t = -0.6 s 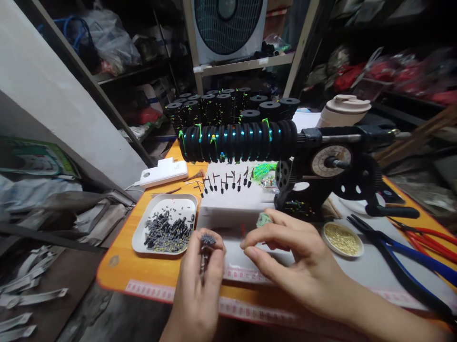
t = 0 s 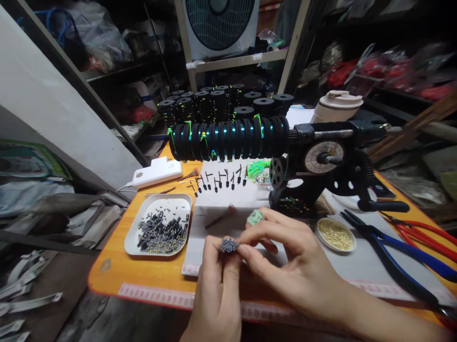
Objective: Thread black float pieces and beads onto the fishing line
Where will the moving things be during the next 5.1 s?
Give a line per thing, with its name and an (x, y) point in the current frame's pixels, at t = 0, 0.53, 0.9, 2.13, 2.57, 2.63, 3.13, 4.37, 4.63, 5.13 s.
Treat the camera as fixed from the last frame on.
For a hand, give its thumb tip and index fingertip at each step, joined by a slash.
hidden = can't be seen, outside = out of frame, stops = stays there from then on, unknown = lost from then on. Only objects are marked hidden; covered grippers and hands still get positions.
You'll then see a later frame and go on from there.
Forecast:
bundle of gray stopper beads on wires: (228, 247) (205, 248) (207, 247) hidden hidden hidden (163, 318) (206, 260) (209, 253) (196, 243)
left hand: (237, 246)/(239, 248) (219, 252)/(216, 267) (222, 251)/(218, 263) unknown
right hand: (244, 246)/(239, 254) (238, 252)/(231, 259) (243, 249)/(231, 256) (255, 263)/(228, 254) (240, 338)/(219, 328) (237, 329)/(219, 322) (264, 254)/(260, 273) (244, 251)/(232, 257) (242, 255)/(237, 258) (242, 254)/(238, 255)

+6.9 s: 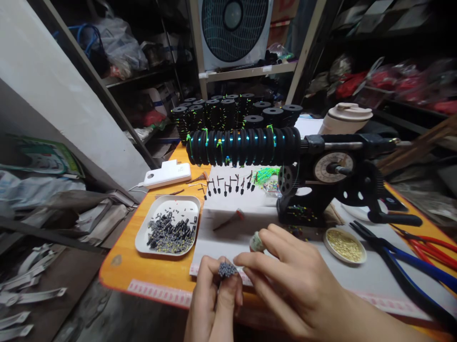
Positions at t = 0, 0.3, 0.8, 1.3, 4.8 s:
left hand: (229, 269)/(229, 292) (231, 267)/(233, 283) (233, 270)/(235, 283) (234, 271)/(239, 282) (190, 222)/(193, 218)
right hand: (254, 267)/(240, 271) (255, 272)/(240, 262) (253, 261)/(246, 272) (250, 263)/(242, 275) (248, 268)/(233, 281)

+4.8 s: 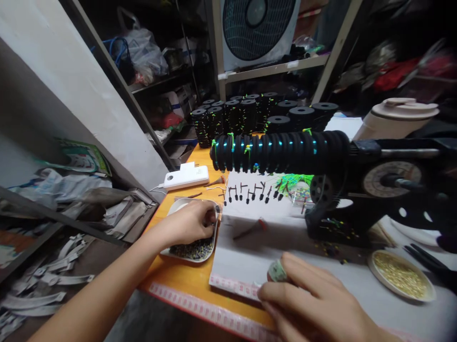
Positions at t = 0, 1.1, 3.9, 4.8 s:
bundle of gray stopper beads on wires: hidden (214, 269) hidden (251, 275)
left hand: (209, 227)/(213, 224) (255, 287)/(246, 288) unknown
right hand: (280, 292)/(261, 303) (293, 301)/(292, 330) (287, 301)/(275, 308) (281, 279)/(276, 291)

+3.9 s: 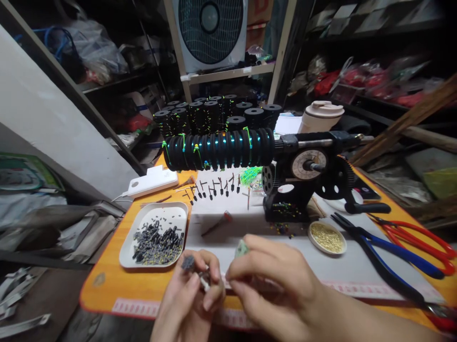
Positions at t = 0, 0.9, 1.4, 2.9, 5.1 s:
bundle of gray stopper beads on wires: hidden (210, 265) (193, 282) (186, 280) (193, 301)
right hand: (234, 279)/(226, 289) (233, 262)/(229, 273) (233, 267)/(223, 277) (235, 276)/(229, 288) (239, 307)/(239, 303)

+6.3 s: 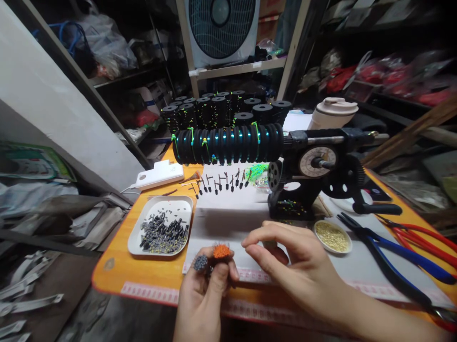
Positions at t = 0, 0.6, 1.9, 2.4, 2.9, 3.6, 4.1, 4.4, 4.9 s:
bundle of orange stopper beads on wires: (221, 254) (232, 261) (215, 262) (223, 266) (197, 271) (223, 270) stops
bundle of gray stopper beads on wires: (201, 263) (217, 279) (203, 267) (212, 277) (186, 292) (208, 245) (234, 249) (223, 250) (213, 263)
left hand: (225, 260)/(226, 257) (238, 262)/(239, 272) (228, 266)/(230, 295) (241, 272)/(234, 271) (215, 263)/(219, 282) (219, 247)/(219, 237) (247, 246)/(252, 245) (233, 249)/(237, 260) (217, 258)/(221, 280)
right hand: (249, 245)/(247, 253) (244, 258)/(244, 269) (249, 252)/(240, 266) (245, 271)/(241, 275) (250, 275)/(247, 281) (244, 255)/(241, 261) (244, 245)/(239, 248) (248, 244)/(242, 252) (246, 254)/(238, 263)

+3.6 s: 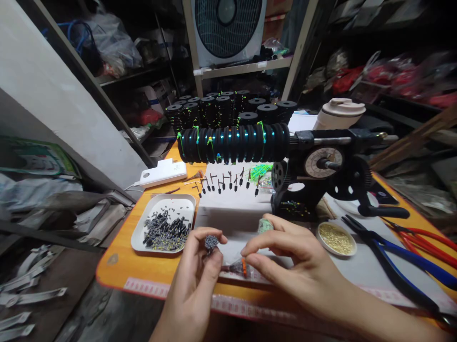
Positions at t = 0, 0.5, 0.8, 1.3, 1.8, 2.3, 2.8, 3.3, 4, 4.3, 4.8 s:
bundle of gray stopper beads on wires: (211, 243) (237, 248) (226, 249) (216, 261) (230, 260) (130, 247) hidden hidden hidden hidden hidden
left hand: (222, 245)/(222, 236) (250, 245)/(255, 244) (236, 248)/(240, 259) (220, 256)/(224, 278) (235, 257)/(239, 272) (148, 238)/(149, 243) (189, 219)/(186, 225) (188, 220)/(182, 220) (181, 221)/(176, 222) (173, 220)/(174, 222) (173, 221)/(178, 226)
right hand: (247, 254)/(244, 260) (248, 244)/(242, 247) (251, 243)/(245, 251) (249, 253)/(241, 262) (248, 257)/(237, 258) (258, 261)/(247, 275) (248, 263)/(238, 273) (250, 259)/(238, 272) (249, 262)/(239, 272) stops

